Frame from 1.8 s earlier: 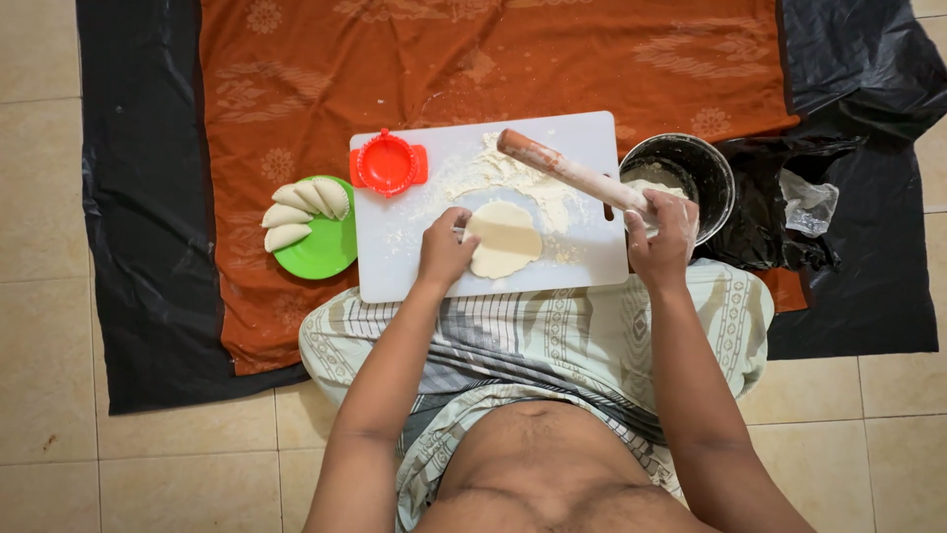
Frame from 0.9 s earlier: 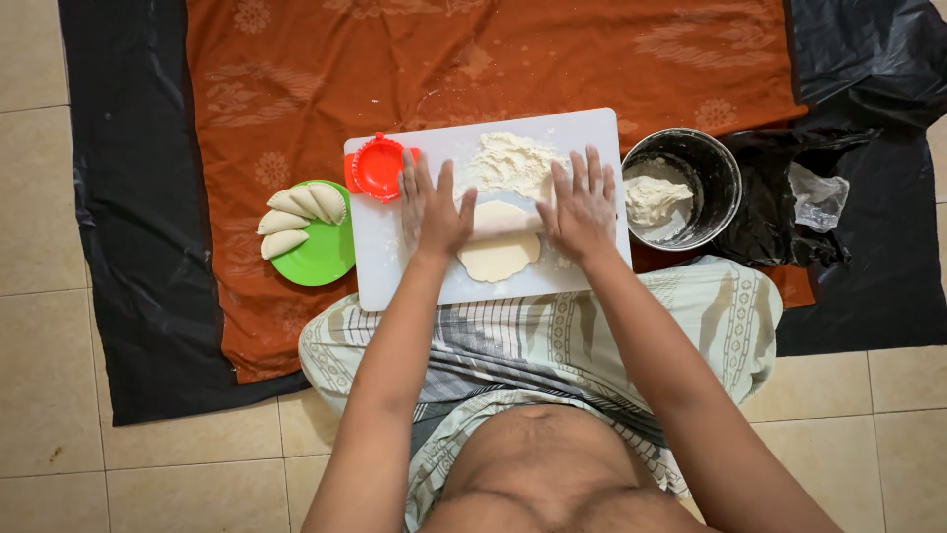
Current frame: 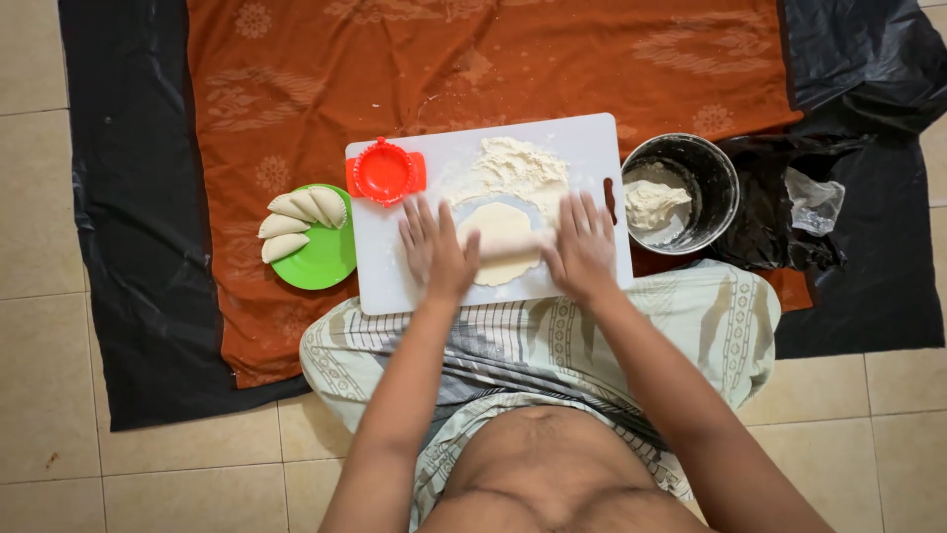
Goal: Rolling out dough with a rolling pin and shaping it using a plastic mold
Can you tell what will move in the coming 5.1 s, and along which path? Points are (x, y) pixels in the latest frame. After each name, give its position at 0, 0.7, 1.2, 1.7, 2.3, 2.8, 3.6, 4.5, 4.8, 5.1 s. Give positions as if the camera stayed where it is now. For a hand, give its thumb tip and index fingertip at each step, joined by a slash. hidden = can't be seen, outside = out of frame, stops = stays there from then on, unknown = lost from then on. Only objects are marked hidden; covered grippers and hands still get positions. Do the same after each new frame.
wooden rolling pin: (507, 246) (505, 217) (506, 209) (506, 260) (571, 205) (581, 196) (520, 259) (508, 240) (503, 208) (504, 232)
flat round of dough: (497, 244) (499, 244) (499, 245) (496, 244) (496, 243) (474, 222) (504, 245) stops
left hand: (481, 230)/(444, 202) (473, 176)/(440, 149) (479, 169)/(444, 132) (479, 272)/(450, 236) (494, 241)/(464, 210) (484, 226)/(477, 222) (490, 252)/(463, 224) (486, 223)/(453, 190) (467, 154)/(434, 129) (477, 207)/(443, 180)
right hand: (534, 246)/(562, 200) (530, 189)/(563, 143) (528, 183)/(562, 140) (546, 280)/(549, 247) (610, 239)/(624, 216) (614, 234)/(631, 211) (563, 272)/(559, 247) (536, 224)/(547, 186) (537, 153)/(561, 117) (534, 205)/(555, 167)

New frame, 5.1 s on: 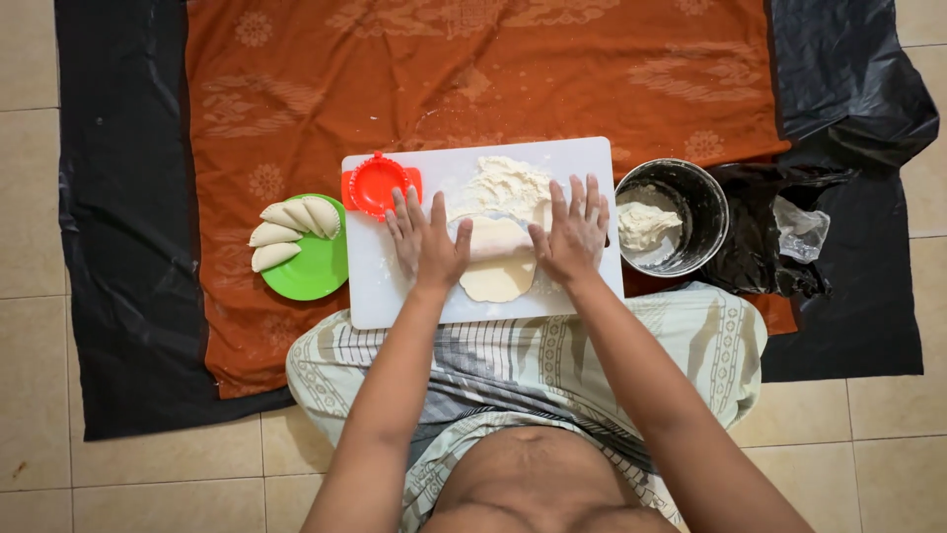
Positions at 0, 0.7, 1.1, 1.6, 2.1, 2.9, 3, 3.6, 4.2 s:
wooden rolling pin: (499, 247) (503, 270) (548, 239) (583, 217) (576, 224) (508, 266) (506, 248) (506, 271) (505, 283)
flat round of dough: (496, 259) (497, 257) (496, 260) (496, 259) (435, 241) (490, 260) stops
left hand: (472, 221)/(439, 193) (478, 277)/(437, 243) (448, 251)/(439, 237) (484, 234)/(472, 231) (442, 243)/(433, 244) (487, 248)/(455, 216) (479, 214)/(448, 184) (486, 267)/(448, 232) (484, 293)/(453, 252)
right hand: (529, 221)/(551, 184) (546, 277)/(554, 243) (594, 266)/(598, 245) (618, 257)/(633, 237) (613, 262)/(628, 240) (540, 256)/(546, 224) (537, 218)/(547, 188) (533, 282)/(557, 241) (536, 296)/(556, 254)

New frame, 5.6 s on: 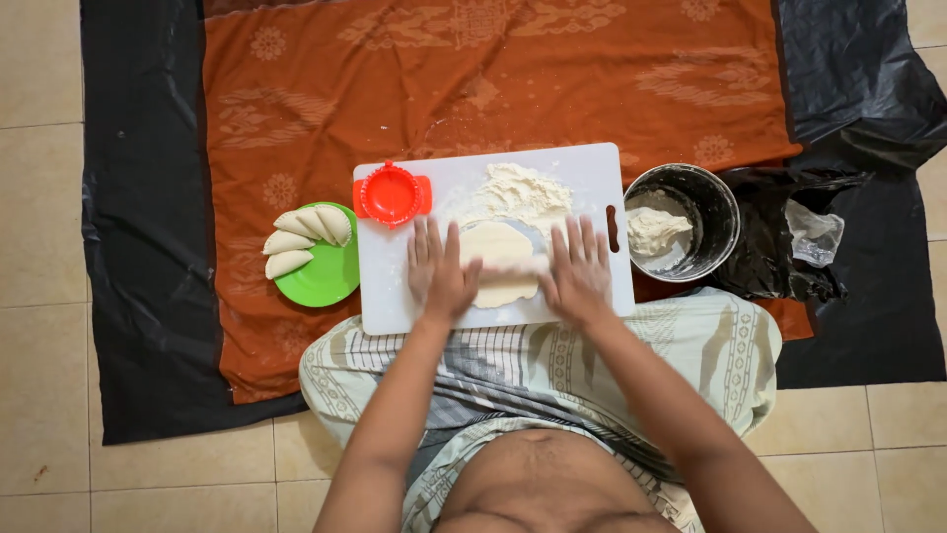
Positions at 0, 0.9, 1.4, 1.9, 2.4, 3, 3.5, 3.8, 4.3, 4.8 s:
wooden rolling pin: (509, 268) (515, 269) (530, 196) stops
flat round of dough: (494, 264) (493, 265) (493, 265) (496, 265) (560, 273) (601, 294) (600, 292) (495, 280) (506, 320) (493, 276)
red plastic dumpling mold: (391, 195) (391, 195) (391, 195) (391, 195) (391, 195) (387, 239) (494, 278) (485, 278) (485, 278) hidden
left hand: (482, 259)/(454, 223) (439, 285)/(429, 252) (495, 267)/(464, 234) (479, 245)/(473, 241) (423, 206)/(394, 196) (364, 247)/(355, 248) (497, 286)/(486, 271) (459, 279)/(474, 246) (499, 298)/(506, 286) (476, 274)/(468, 249)
right hand: (535, 268)/(552, 226) (559, 283)/(558, 259) (554, 229)/(569, 207) (531, 324)/(531, 308) (612, 248)/(564, 234) (667, 276)/(609, 257) (669, 275)/(605, 251) (545, 283)/(516, 251) (534, 304)/(542, 277) (526, 278)/(535, 262)

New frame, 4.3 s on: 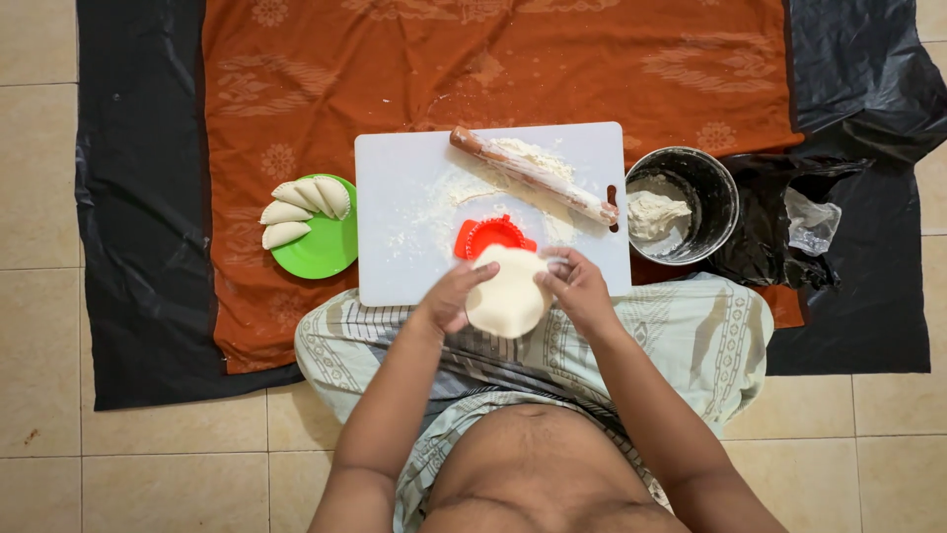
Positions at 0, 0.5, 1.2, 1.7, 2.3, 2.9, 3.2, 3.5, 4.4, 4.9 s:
flat round of dough: (507, 290) (496, 247) (499, 240) (499, 238) (510, 276) (512, 253) (515, 260) (518, 268) (517, 269) (514, 260)
left hand: (502, 267)/(508, 258) (479, 246)/(472, 220) (466, 249)/(444, 222) (457, 252)/(442, 242) (497, 270)/(476, 259) (506, 248)/(495, 223) (511, 250)/(503, 232) (516, 254)/(508, 239) (513, 261)/(509, 242) (509, 250)/(504, 234)
right hand: (536, 276)/(544, 251) (529, 252)/(538, 236) (532, 252)/(551, 223) (479, 302)/(473, 258) (514, 315)/(503, 307) (528, 249)/(550, 208) (524, 249)/(544, 208) (523, 254)/(547, 208) (528, 254)/(547, 220) (531, 258)/(545, 218)

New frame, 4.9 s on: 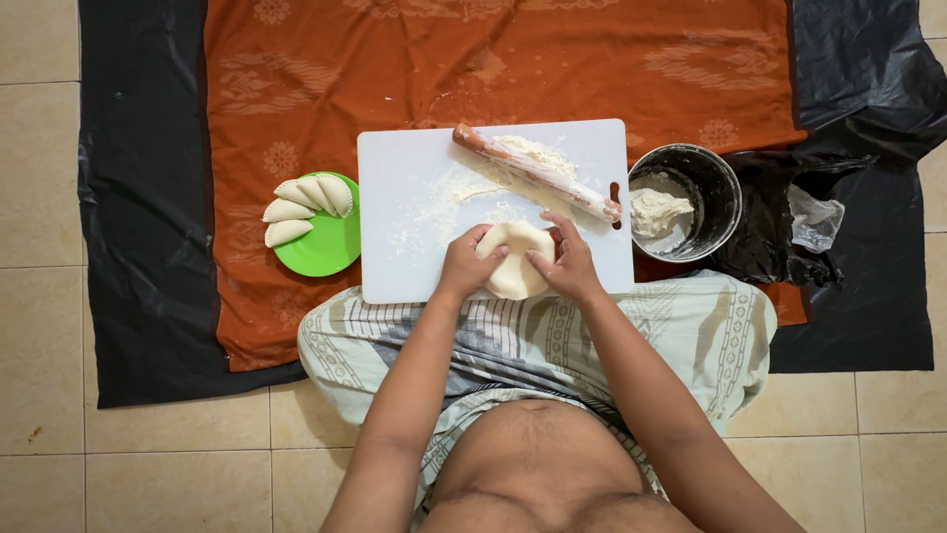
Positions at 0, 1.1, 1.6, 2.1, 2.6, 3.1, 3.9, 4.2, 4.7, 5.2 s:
flat round of dough: (516, 259) (528, 247) (525, 249) (526, 255) (529, 259) (521, 281) (522, 276) (522, 281) (520, 276) (521, 263)
left hand: (511, 249)/(506, 233) (531, 263)/(499, 225) (519, 252)/(500, 232) (516, 248)/(503, 246) (525, 254)/(511, 243) (512, 255)/(497, 225) (516, 266)/(507, 250) (520, 266)/(511, 253) (520, 262)/(508, 245) (516, 254)/(507, 251)
right hand: (534, 257)/(547, 217) (546, 256)/(570, 198) (546, 262)/(560, 206) (551, 247)/(562, 207) (537, 241)/(563, 208) (534, 268)/(536, 221) (536, 265)/(542, 221) (529, 263)/(536, 226) (533, 269)/(533, 231) (533, 261)/(542, 217)

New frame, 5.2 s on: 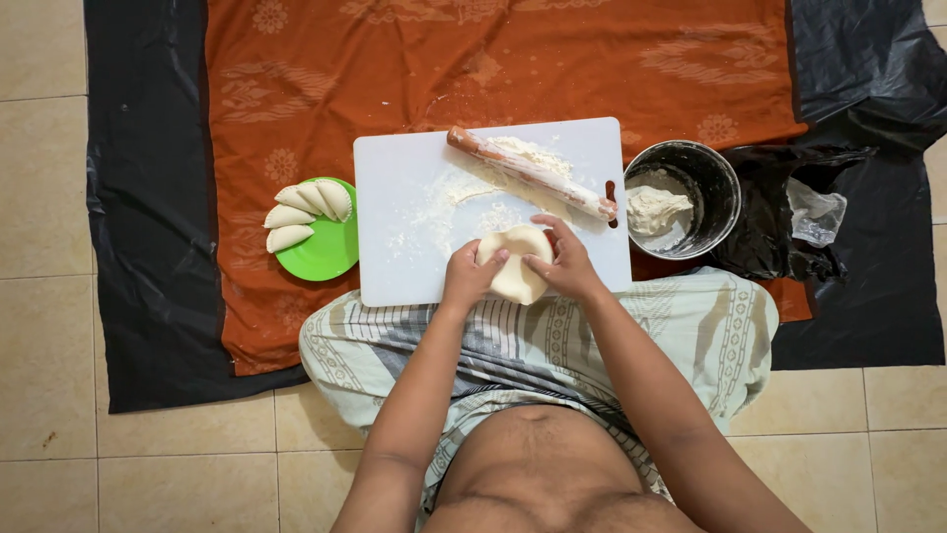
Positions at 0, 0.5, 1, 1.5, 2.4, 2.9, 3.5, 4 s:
flat round of dough: (516, 264) (515, 255) (517, 255) (513, 231) (507, 251) (518, 250) (527, 243) (530, 244)
red plastic dumpling mold: hidden hidden hidden (515, 233) (507, 266) (517, 264) (526, 259) (527, 270)
left hand: (511, 255)/(503, 252) (513, 266)/(490, 237) (522, 276)/(489, 227) (483, 245)/(477, 220) (526, 283)/(501, 239) (526, 286)/(504, 244) (536, 275)/(518, 250) (527, 289)/(519, 260)
right hand: (529, 261)/(536, 217) (531, 274)/(546, 208) (535, 282)/(547, 208) (545, 240)/(553, 204) (537, 248)/(517, 238) (547, 215)/(528, 241) (561, 212)/(541, 238) (523, 249)/(520, 218)

